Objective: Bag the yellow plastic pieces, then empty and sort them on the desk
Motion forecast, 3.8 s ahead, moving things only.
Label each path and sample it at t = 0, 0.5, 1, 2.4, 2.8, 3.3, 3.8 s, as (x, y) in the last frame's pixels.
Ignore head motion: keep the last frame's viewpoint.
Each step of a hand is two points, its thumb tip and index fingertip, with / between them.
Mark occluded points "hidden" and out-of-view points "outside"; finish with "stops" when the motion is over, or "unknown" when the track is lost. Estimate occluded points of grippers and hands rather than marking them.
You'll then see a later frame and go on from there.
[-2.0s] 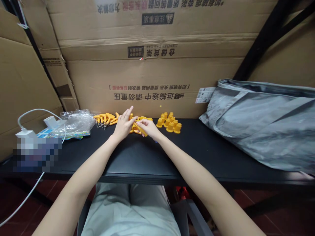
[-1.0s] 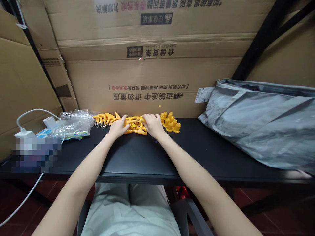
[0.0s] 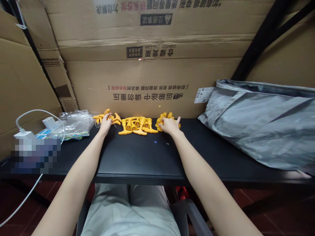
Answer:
yellow T-handle corkscrew: (125, 132) (125, 132) (125, 132) (117, 116) (122, 116) (128, 116) (128, 121)
yellow plastic cap: (124, 123) (124, 123) (124, 123) (124, 116) (129, 117) (137, 120) (138, 121)
left hand: (111, 120)/(112, 113) (109, 119)/(110, 116) (112, 124)/(114, 118) (118, 122)/(120, 121) (131, 123)/(134, 125) (130, 122)/(131, 116) (130, 125)/(131, 118)
right hand: (160, 124)/(161, 123) (156, 122)/(157, 120) (143, 128)/(142, 128) (143, 126)/(140, 122) (137, 125)/(135, 120) (139, 122)/(138, 120) (141, 124)/(139, 122)

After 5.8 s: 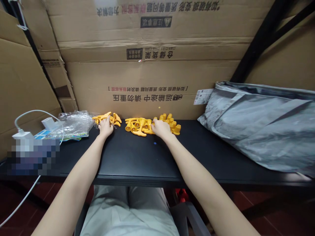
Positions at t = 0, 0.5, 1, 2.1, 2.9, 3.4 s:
yellow T-handle corkscrew: (130, 121) (130, 121) (128, 120) (123, 115) (123, 117) (126, 116)
yellow plastic cap: (128, 128) (128, 128) (127, 126) (133, 119) (135, 121) (136, 121)
left hand: (111, 125)/(110, 116) (112, 124)/(112, 119) (111, 125)/(113, 122) (123, 121)/(126, 115) (124, 122)/(126, 118) (127, 122)/(129, 118)
right hand: (153, 124)/(153, 123) (132, 132)/(131, 127) (122, 131)/(123, 127) (135, 123)/(129, 121) (137, 124)/(135, 120) (137, 124)/(136, 120)

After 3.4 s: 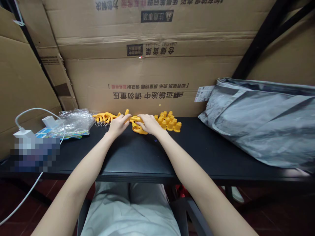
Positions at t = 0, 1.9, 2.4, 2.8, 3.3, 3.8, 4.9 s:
yellow T-handle corkscrew: (127, 114) (111, 115) (108, 113) (110, 112) (111, 114) hidden hidden
yellow T-handle corkscrew: hidden (132, 121) (132, 121) (132, 121) (132, 121) (132, 121) (121, 115)
yellow plastic cap: (136, 119) (159, 121) stops
yellow plastic cap: hidden (134, 125) (134, 125) (134, 125) (134, 125) (134, 126) (131, 119)
left hand: (128, 120)/(130, 116) (112, 121)/(114, 117) (108, 115)/(110, 111) (113, 119)/(114, 114) (113, 123)/(113, 115) (113, 124)/(117, 121) (121, 120)/(122, 112)
right hand: (138, 121)/(137, 117) (158, 121)/(161, 120) (157, 121)/(160, 119) (157, 121)/(159, 119) (156, 120)/(158, 118) (132, 129)/(133, 124) (135, 123)/(131, 120)

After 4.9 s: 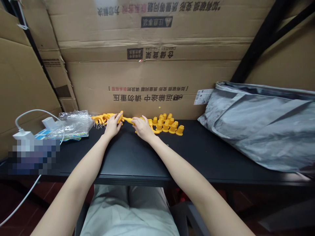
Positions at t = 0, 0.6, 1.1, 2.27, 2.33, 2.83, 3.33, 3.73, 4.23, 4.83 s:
yellow T-handle corkscrew: (121, 117) (125, 121) (125, 122) (108, 116) (108, 116) (109, 116) (109, 116) hidden hidden hidden
yellow T-handle corkscrew: (141, 133) (141, 133) (141, 133) (141, 133) (141, 133) (141, 133) (141, 133) (141, 133) (139, 132) (129, 122)
yellow plastic cap: (130, 121) (135, 122) (134, 123) (160, 119) (161, 119) (164, 129) (164, 130) (164, 130) (164, 130) hidden
yellow plastic cap: hidden hidden hidden (143, 124) (143, 124) (143, 124) (143, 124) (142, 125) (142, 125) (135, 124)
left hand: (121, 122)/(122, 114) (126, 123)/(127, 118) (125, 125)/(127, 120) (110, 121)/(112, 118) (111, 121)/(112, 117) (113, 124)/(114, 117) (114, 124)/(114, 117) (114, 124)/(116, 121) (117, 124)/(117, 119) (131, 127)/(132, 120)
right hand: (134, 125)/(130, 122) (136, 124)/(135, 122) (135, 125)/(135, 122) (160, 120)/(160, 116) (161, 123)/(161, 119) (157, 124)/(160, 120) (160, 122)/(160, 119) (145, 128)/(141, 127) (143, 128)/(139, 128) (136, 125)/(134, 124)

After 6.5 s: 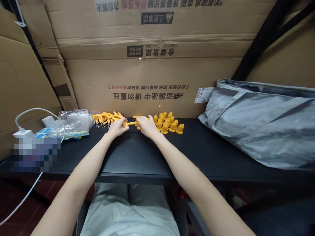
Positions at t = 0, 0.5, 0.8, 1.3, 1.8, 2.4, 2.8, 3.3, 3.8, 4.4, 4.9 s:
yellow T-handle corkscrew: (125, 123) (122, 119) (113, 117) (113, 115) (112, 115) hidden hidden hidden hidden hidden hidden
yellow T-handle corkscrew: (137, 117) (137, 117) (137, 117) (137, 117) (137, 117) (137, 117) (137, 117) (137, 117) (134, 120) (133, 121) (122, 116)
yellow plastic cap: (135, 123) (139, 121) (140, 121) (140, 121) (165, 114) (172, 131) stops
yellow plastic cap: (137, 123) (137, 123) (137, 123) (137, 123) (137, 123) (137, 123) (137, 123) (137, 123) (137, 125) (136, 125) (131, 120)
left hand: (127, 126)/(127, 122) (120, 122)/(121, 119) (115, 122)/(116, 117) (116, 122)/(116, 117) (116, 123)/(117, 119) (115, 125)/(119, 124) (119, 128)/(124, 127) (120, 127)/(125, 124) (120, 127)/(123, 124) (121, 126)/(122, 122) (123, 121)/(125, 113)
right hand: (139, 124)/(136, 122) (140, 123)/(139, 121) (140, 123)/(138, 121) (140, 123)/(139, 121) (164, 117)/(167, 115) (174, 131)/(172, 128) (172, 129)/(171, 127) (146, 122)/(145, 120) (134, 128)/(134, 125) (136, 128)/(136, 123) (136, 124)/(130, 117)

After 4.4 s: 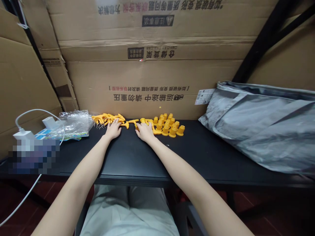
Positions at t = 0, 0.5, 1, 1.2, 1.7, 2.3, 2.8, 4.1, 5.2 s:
yellow T-handle corkscrew: (133, 122) (122, 117) (124, 121) (125, 123) (125, 124) (126, 123) (115, 116) stops
yellow plastic cap: (136, 127) (132, 121) (135, 123) (136, 123) (136, 124) (141, 123) (140, 123) hidden (180, 135)
left hand: (121, 128)/(123, 124) (123, 122)/(125, 114) (125, 123)/(126, 119) (126, 124)/(127, 120) (127, 126)/(128, 122) (125, 126)/(126, 121) (116, 123)/(118, 117) (119, 125)/(119, 120) (118, 122)/(121, 122)
right hand: (137, 130)/(136, 125) (136, 126)/(131, 118) (137, 125)/(136, 122) (141, 123)/(138, 122) (138, 126)/(136, 124) (140, 125)/(139, 124) (138, 127)/(136, 124) unknown

